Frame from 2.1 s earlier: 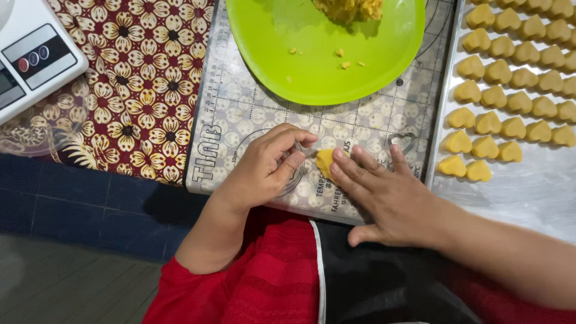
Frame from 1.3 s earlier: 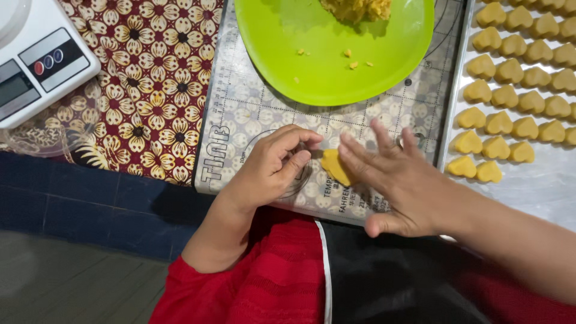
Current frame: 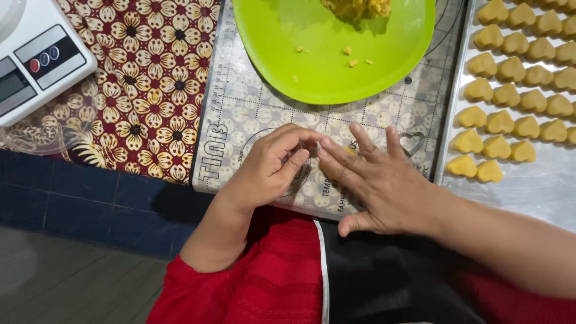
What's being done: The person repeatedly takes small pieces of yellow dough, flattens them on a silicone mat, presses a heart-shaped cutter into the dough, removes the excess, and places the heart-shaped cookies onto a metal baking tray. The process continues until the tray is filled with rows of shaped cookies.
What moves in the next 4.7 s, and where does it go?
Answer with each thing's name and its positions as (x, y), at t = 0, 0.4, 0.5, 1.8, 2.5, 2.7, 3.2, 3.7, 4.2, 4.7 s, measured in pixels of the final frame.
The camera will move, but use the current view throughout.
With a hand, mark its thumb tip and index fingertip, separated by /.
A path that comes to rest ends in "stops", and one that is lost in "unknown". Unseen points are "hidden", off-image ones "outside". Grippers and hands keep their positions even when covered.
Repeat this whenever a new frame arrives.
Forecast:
heart-shaped metal cookie cutter: (410, 143) (410, 143) (410, 143) hidden (394, 147) (374, 156) (360, 141) stops
right hand: (339, 234)/(320, 155) (353, 239)/(339, 164) (353, 241)/(341, 169) (357, 207)/(347, 136) (398, 158)/(389, 130) (371, 173)/(368, 143) (333, 238)/(319, 164) (343, 230)/(334, 147) (341, 233)/(326, 158) (378, 167)/(365, 126)

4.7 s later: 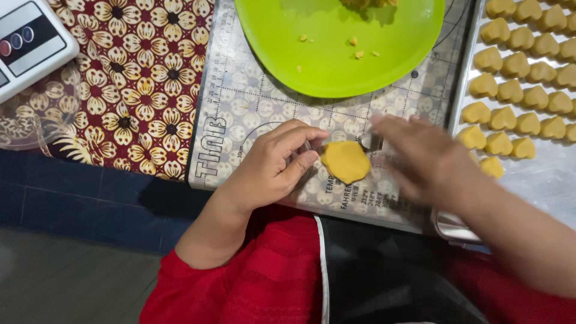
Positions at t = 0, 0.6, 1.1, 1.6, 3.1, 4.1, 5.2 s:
heart-shaped metal cookie cutter: (372, 142) (369, 160) (355, 166) (354, 166) (360, 172) (399, 169) (407, 152)
small piece of yellow dough: (346, 161) (346, 161) (345, 158) (344, 158) (345, 159) (373, 183) (373, 183)
heart-shaped yellow dough cookie: hidden hidden hidden hidden (358, 171) (395, 168) (400, 150)
left hand: (315, 151)/(327, 135) (325, 165)/(337, 158) (336, 178)/(341, 170) (337, 173)/(339, 170) (329, 175)/(350, 159) (398, 191)/(403, 141) (414, 154)/(419, 143)
right hand: (383, 165)/(370, 122) (369, 181)/(368, 149) (366, 182)/(361, 159) (358, 177)/(367, 174) (364, 182)/(362, 159) (401, 174)/(406, 144) (412, 162)/(416, 139)

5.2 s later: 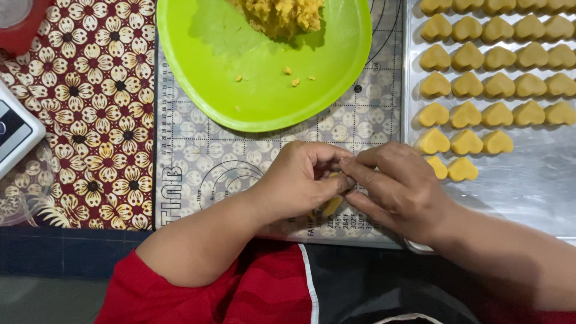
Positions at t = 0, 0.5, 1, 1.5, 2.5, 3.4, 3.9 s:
heart-shaped metal cookie cutter: (342, 177) (340, 175) (341, 176) (338, 174) hidden (373, 157) (373, 157)
heart-shaped yellow dough cookie: (335, 176) (332, 176) (334, 173) (334, 172) (382, 184) (570, 183) (522, 153)
left hand: (353, 177)/(359, 163) (344, 175)/(360, 156) (348, 178)/(355, 144) (345, 176)/(352, 143) (396, 210)/(402, 132) (558, 239)/(544, 188) (551, 233)/(539, 201)
right hand: (344, 188)/(342, 165) (341, 184)/(340, 167) (346, 188)/(342, 156) (339, 185)/(337, 155) (408, 195)/(389, 161) outside (547, 156)/(538, 142)

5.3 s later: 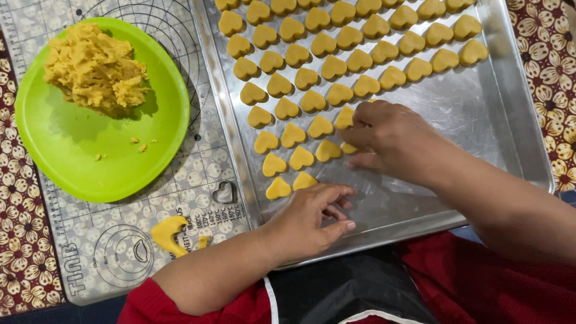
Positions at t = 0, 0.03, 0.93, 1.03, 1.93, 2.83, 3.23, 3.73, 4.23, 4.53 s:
small piece of yellow dough: (167, 233) (167, 233) (167, 233) (167, 233) (162, 247) (165, 228) (159, 239) (174, 232) (175, 236) (179, 233)
left hand: (352, 226)/(354, 193) (352, 226)/(354, 193) (328, 245)/(330, 203) (294, 247)/(299, 208) (98, 224)/(100, 206) (104, 221)/(107, 204) (116, 215)/(110, 200) (120, 218)/(116, 202) stops
right hand: (347, 158)/(349, 142) (349, 159)/(348, 141) (336, 173)/(318, 165) (307, 190)/(292, 198) (149, 260)/(146, 252) (208, 255)/(155, 245) (201, 233)/(153, 226) (211, 251)/(170, 238) (233, 233)/(167, 223) (219, 235)/(173, 217)

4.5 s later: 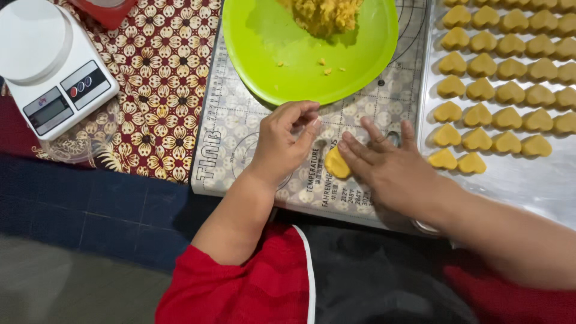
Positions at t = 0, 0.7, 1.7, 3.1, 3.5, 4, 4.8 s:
right hand: (370, 180)/(340, 145) (383, 183)/(340, 148) (369, 173)/(338, 143) (369, 175)/(333, 145) (358, 190)/(324, 153) (366, 194)/(330, 165) (391, 160)/(384, 130)

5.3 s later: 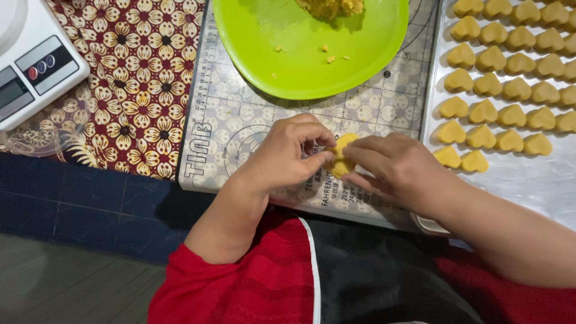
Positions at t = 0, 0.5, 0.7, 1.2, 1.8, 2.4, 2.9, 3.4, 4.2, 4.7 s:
heart-shaped metal cookie cutter: (343, 157) (341, 160) (341, 160) (339, 160) (342, 163) (355, 166) (361, 170) (372, 157) (368, 160) (400, 137)
small piece of yellow dough: (343, 154) (342, 153) (342, 152) (341, 153) (348, 140) stops
heart-shaped yellow dough cookie: hidden (341, 161) (341, 161) (339, 160) (342, 168) (356, 167) (361, 163) (366, 159) (367, 158) (343, 159)
left hand: (333, 155)/(332, 146) (329, 155)/(330, 147) (329, 155)/(329, 145) (327, 156)/(326, 144) (331, 158)/(332, 139) (357, 171)/(365, 151) (367, 171)/(373, 160) (374, 159)/(381, 142) (357, 152)/(372, 144) (346, 146)/(354, 130)
right hand: (345, 172)/(342, 154) (350, 166)/(348, 152) (349, 165)/(347, 151) (343, 165)/(345, 157) (350, 174)/(355, 162) (369, 173)/(368, 155) (361, 179)/(365, 157) (371, 172)/(377, 153) (380, 185)/(368, 174) (398, 148)/(405, 118)

